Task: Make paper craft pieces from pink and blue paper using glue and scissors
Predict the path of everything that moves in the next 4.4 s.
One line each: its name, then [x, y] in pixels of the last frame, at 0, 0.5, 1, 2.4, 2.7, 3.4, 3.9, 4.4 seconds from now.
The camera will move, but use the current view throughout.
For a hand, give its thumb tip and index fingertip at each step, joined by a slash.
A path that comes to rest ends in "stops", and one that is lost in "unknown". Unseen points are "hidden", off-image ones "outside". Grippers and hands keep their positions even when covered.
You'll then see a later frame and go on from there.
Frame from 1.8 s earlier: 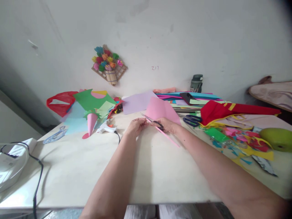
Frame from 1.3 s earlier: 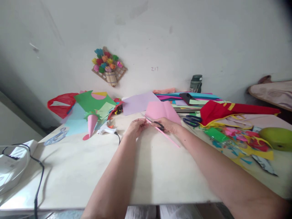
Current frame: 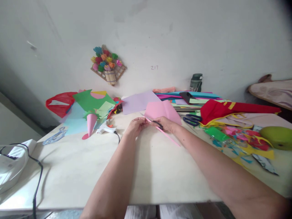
black-handled scissors: [155, 123] [155, 123] [154, 123] [165, 112] [175, 107] [190, 103] [182, 111] [184, 113]
pink paper sheet: [162, 111] [162, 111] [162, 111] [158, 115] [162, 115] [180, 108] [178, 108] [181, 108]
narrow pink paper strip: [164, 133] [163, 133] [162, 133] [142, 136] [141, 135] [140, 135] [140, 133] [143, 133]
left hand: [146, 120]/[146, 119] [146, 120]/[146, 119] [146, 119]/[146, 120] [140, 116]/[139, 116] [138, 114]/[137, 114] [141, 112]/[140, 114] [142, 112]/[140, 111] [142, 111]/[138, 110]
right hand: [151, 124]/[154, 127] [151, 124]/[156, 127] [150, 123]/[156, 126] [160, 116]/[164, 115] [172, 111]/[178, 106] [190, 108]/[193, 105] [183, 113]/[184, 112] [146, 120]/[145, 125]

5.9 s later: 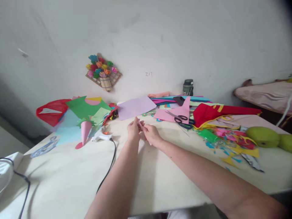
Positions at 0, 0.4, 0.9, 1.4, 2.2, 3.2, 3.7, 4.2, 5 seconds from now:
narrow pink paper strip: [142, 131] [139, 135] [137, 139] [138, 140] [141, 138] [139, 140] [141, 139] [142, 139] [144, 144]
blue paper flower: [158, 120] [158, 120] [158, 120] [155, 119] [149, 118] [150, 121] [151, 124] stops
left hand: [136, 117]/[138, 120] [135, 118]/[137, 120] [142, 120]/[143, 120] [143, 121]/[142, 122] [148, 124]/[147, 126] [146, 124]/[146, 124] [148, 124]/[147, 124] [148, 124]/[146, 126] [151, 124]/[151, 125]
right hand: [142, 126]/[141, 132] [142, 127]/[142, 133] [161, 121]/[160, 121] [162, 120]/[160, 121] [152, 118]/[152, 119] [153, 120]/[153, 122] [150, 116]/[149, 120] [149, 120]/[150, 120] [149, 120]/[150, 121]

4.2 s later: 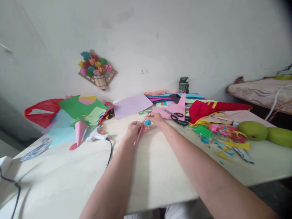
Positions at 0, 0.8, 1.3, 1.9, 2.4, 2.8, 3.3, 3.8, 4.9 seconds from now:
narrow pink paper strip: [138, 137] [141, 142] [140, 142] [138, 141] [139, 141] [139, 140] [138, 139] [142, 151] [139, 137]
blue paper flower: [147, 122] [148, 123] [147, 123] [147, 119] [146, 118] [144, 118] [143, 116] [146, 115] [143, 118]
right hand: [146, 118]/[146, 119] [146, 118]/[147, 119] [149, 118]/[149, 119] [146, 117]/[146, 119] [147, 116]/[146, 116] [146, 117]/[145, 117] [148, 113]/[146, 115] [152, 109]/[146, 116] [146, 116]/[146, 118]

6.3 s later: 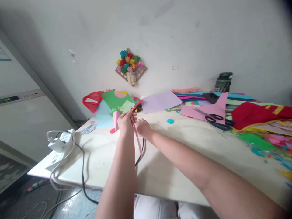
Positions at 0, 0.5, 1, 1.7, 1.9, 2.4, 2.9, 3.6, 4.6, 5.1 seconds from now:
narrow pink paper strip: [137, 135] [142, 131] [156, 128] [154, 95] [161, 105] [144, 126] [144, 126] [143, 127] [143, 128] [149, 94]
white hot glue gun: hidden hidden [188, 94] [184, 104] [185, 103] [186, 106] [185, 107] [185, 107] [186, 107] [172, 109]
left hand: [133, 110]/[132, 112] [137, 99]/[139, 102] [158, 103]/[158, 107] [155, 96]/[154, 99] [163, 104]/[161, 108] [161, 110]/[161, 112] [163, 109]/[161, 113] [162, 110]/[160, 113] [163, 110]/[161, 113] [150, 94]/[150, 99]

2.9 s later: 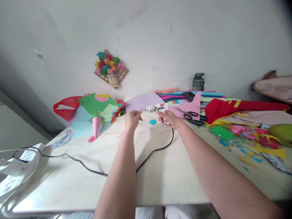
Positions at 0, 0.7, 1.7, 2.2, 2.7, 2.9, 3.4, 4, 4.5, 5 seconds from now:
narrow pink paper strip: [124, 131] [123, 132] [123, 133] [125, 98] [134, 128] [136, 126] [145, 129] [146, 132] [152, 134] [152, 133]
blue paper flower: [153, 122] [153, 122] [153, 122] [153, 122] [153, 122] [153, 122] [152, 122] [157, 113] [158, 111] [156, 110]
white hot glue gun: [156, 109] [157, 109] [157, 109] [148, 111] [138, 118] [134, 120] [125, 126] stops
left hand: [142, 111]/[141, 115] [141, 112]/[141, 115] [142, 113]/[142, 116] [126, 98]/[127, 102] [136, 98]/[136, 98] [136, 98]/[136, 97] [145, 108]/[144, 108] [152, 112]/[150, 114] [156, 113]/[154, 117] [156, 113]/[154, 116]
right hand: [158, 112]/[161, 120] [158, 111]/[161, 118] [158, 111]/[162, 118] [147, 116]/[146, 115] [127, 127]/[125, 127] [150, 117]/[148, 117] [153, 120]/[155, 119] [158, 111]/[160, 112] [159, 110]/[159, 110] [158, 108]/[158, 109]

